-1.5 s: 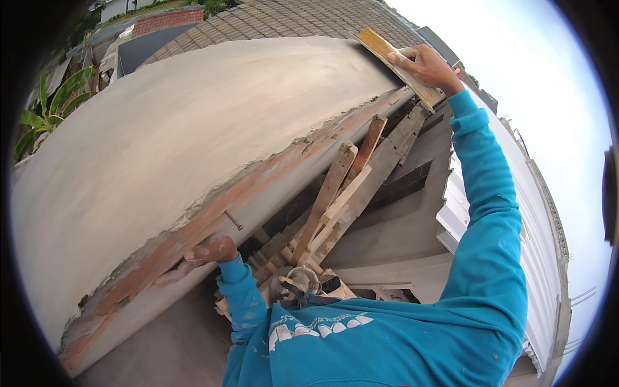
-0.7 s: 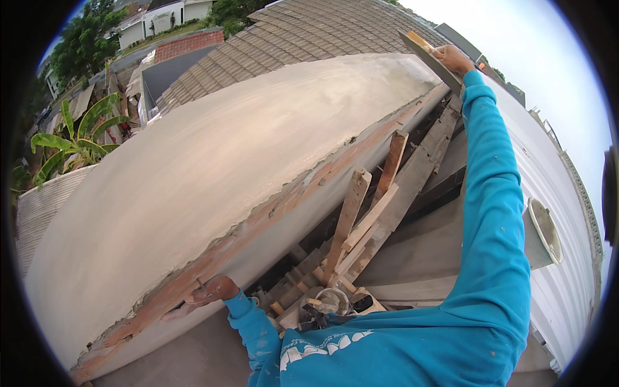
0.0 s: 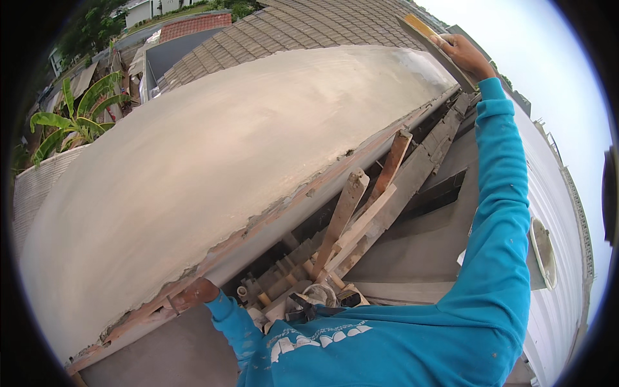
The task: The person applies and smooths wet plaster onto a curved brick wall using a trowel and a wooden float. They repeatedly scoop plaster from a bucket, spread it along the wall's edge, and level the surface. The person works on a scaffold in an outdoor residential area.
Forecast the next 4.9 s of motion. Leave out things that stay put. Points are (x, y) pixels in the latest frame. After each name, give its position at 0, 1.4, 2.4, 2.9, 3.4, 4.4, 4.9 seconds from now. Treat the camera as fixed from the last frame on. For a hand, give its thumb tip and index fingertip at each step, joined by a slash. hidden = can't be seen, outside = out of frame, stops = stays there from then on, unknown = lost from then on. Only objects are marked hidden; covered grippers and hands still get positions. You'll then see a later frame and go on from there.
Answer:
wooden plastering float: (435, 51) (323, 75) (448, 61) (447, 63) (446, 54) (413, 55) (346, 61)
right hand: (431, 38)/(433, 41) (288, 54)/(319, 48) (445, 50)/(444, 50) (444, 54)/(446, 56) (442, 42)/(443, 43) (409, 39)/(398, 32) (308, 33)/(359, 50)

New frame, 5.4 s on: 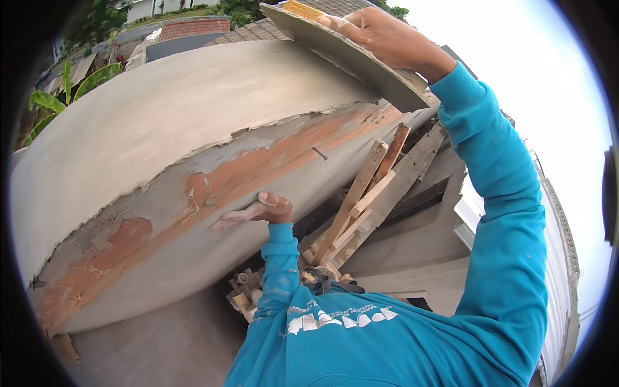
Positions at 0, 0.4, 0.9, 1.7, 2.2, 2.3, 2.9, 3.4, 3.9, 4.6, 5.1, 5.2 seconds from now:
wooden plastering float: (343, 53) (185, 98) (318, 10) (432, 71) (417, 66) (409, 63) (284, 47) (48, 136) (214, 366) (325, 262) (292, 283) (290, 284)
left hand: (262, 192)/(220, 214) (255, 192)/(213, 214) (243, 196)/(203, 220) (239, 209)/(202, 233) (252, 202)/(213, 226) (251, 202)/(212, 226) (259, 190)/(216, 214) (272, 187)/(230, 202) (247, 239)/(227, 227) (305, 271)/(312, 280) (286, 290)/(288, 287) (282, 287)/(284, 286)
right hand: (332, 25)/(351, 36) (114, 74)/(172, 70) outside (432, 66)/(429, 65) (417, 54)/(419, 59) (409, 50)/(412, 55) (265, 25)/(260, 25) unknown

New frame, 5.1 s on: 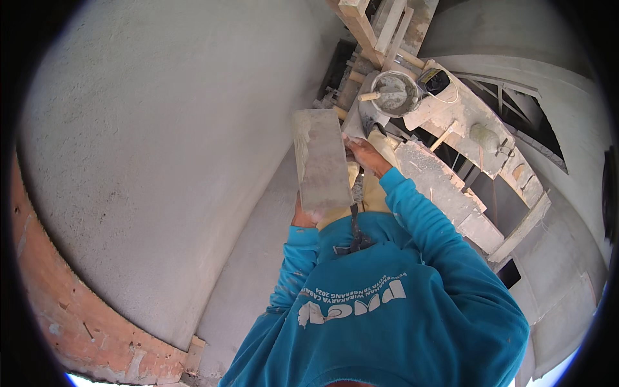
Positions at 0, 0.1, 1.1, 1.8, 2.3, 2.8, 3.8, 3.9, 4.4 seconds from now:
wooden plastering float: (321, 163) (324, 158) (350, 109) (347, 103) (364, 89) (387, 100) (359, 133) (355, 135) (249, 286)
metal trowel with wooden handle: (381, 95) (381, 95) (411, 103) (399, 103) (398, 108) (407, 111) hidden hidden hidden
left hand: (312, 184)/(319, 169) (310, 173)/(318, 162) (342, 114)/(343, 112) (339, 106)/(343, 105) (355, 92)/(357, 92) (379, 108)/(383, 107) (339, 154)/(347, 143) (336, 160)/(343, 147) (263, 293)/(246, 282)
right hand: (341, 139)/(334, 143) (365, 125)/(359, 129) (411, 124)/(418, 124) (395, 123)/(400, 118) (397, 139)/(402, 134) (398, 155)/(410, 143) (398, 124)/(401, 112) (395, 122)/(397, 110) (303, 93)/(291, 79)

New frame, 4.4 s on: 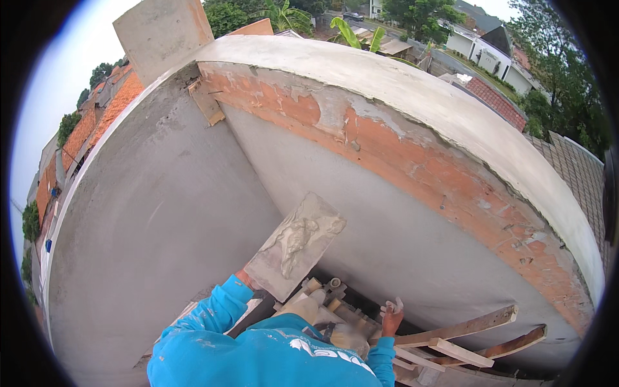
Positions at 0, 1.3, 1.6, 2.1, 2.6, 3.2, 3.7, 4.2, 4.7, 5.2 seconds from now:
wooden plastering float: (295, 247) (241, 39) (280, 47) (225, 32) (255, 42) (245, 45) (222, 32) (224, 38) (227, 33) (218, 36)
left hand: (289, 261)/(294, 241) (243, 37)/(229, 38) (281, 43)/(263, 42) (226, 23)/(214, 32) (257, 37)/(245, 35) (249, 39)/(235, 37) (223, 25)/(211, 29) (226, 30)/(212, 36) (223, 25)/(219, 31) (217, 29)/(209, 34)
right hand: (388, 306)/(397, 298) (374, 290)/(379, 287) (372, 286)/(376, 281) (371, 291)/(376, 286) (366, 286)/(370, 282) (362, 288)/(365, 284) (360, 286)/(364, 282) (359, 291)/(363, 285) (370, 289)/(373, 284) (363, 292)/(367, 287)

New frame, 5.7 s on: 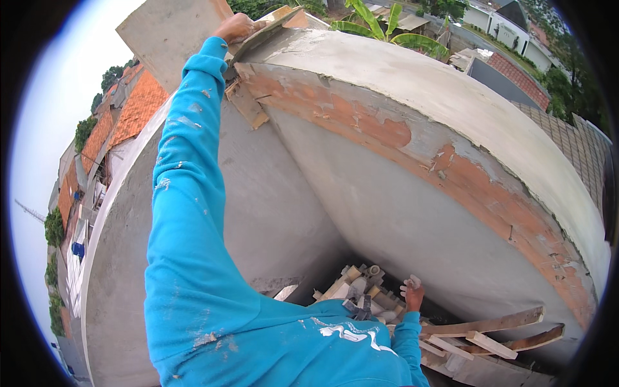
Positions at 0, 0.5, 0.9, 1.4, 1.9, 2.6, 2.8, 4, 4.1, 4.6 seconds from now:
wooden plastering float: (263, 34) (288, 33) (312, 38) (372, 45) (504, 101) (467, 58) (397, 47) (299, 3) (267, 14) (262, 27)
left hand: (268, 23)/(247, 30) (288, 24)/(267, 31) (320, 29)/(290, 35) (385, 42)/(341, 39) (516, 98)/(478, 78) (461, 53)/(434, 17) (386, 34)/(356, 1) (188, 95)/(181, 98) (187, 96)/(181, 99) (194, 97)/(182, 98)
right hand: (409, 282)/(411, 275) (419, 290)/(421, 284) (429, 291)/(430, 285) (437, 297)/(438, 290) (465, 279)/(465, 263) (510, 66)/(481, 8) (416, 49)/(381, 8) (313, 0)/outside (281, 5)/(268, 6) (267, 18)/(257, 25)

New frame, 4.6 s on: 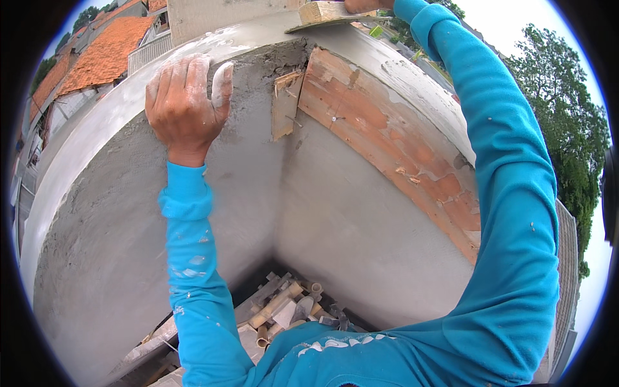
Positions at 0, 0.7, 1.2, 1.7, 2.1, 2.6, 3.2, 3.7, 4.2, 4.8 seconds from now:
wooden plastering float: (334, 16) (505, 185) (541, 277) (559, 234) (459, 88) (537, 244) (349, 5) (341, 22) (475, 138) (539, 261)
left hand: (230, 67)/(207, 59) (201, 61)/(188, 53) (185, 252)/(169, 229) (249, 322)/(247, 320) (253, 330)/(254, 332) (248, 319)/(252, 321) (235, 335)/(241, 335) (242, 353)/(248, 352) (237, 316)/(239, 311) (277, 328)/(273, 323)
right hand: (349, 11)/(328, 11) (522, 175)/(500, 154) (553, 271)/(548, 260) (559, 231)/(558, 216) (483, 99)/(455, 76) (543, 233)/(541, 221) (371, 12)/(354, 13) (363, 17)/(343, 17) (492, 129)/(467, 115) (550, 253)/(544, 239)

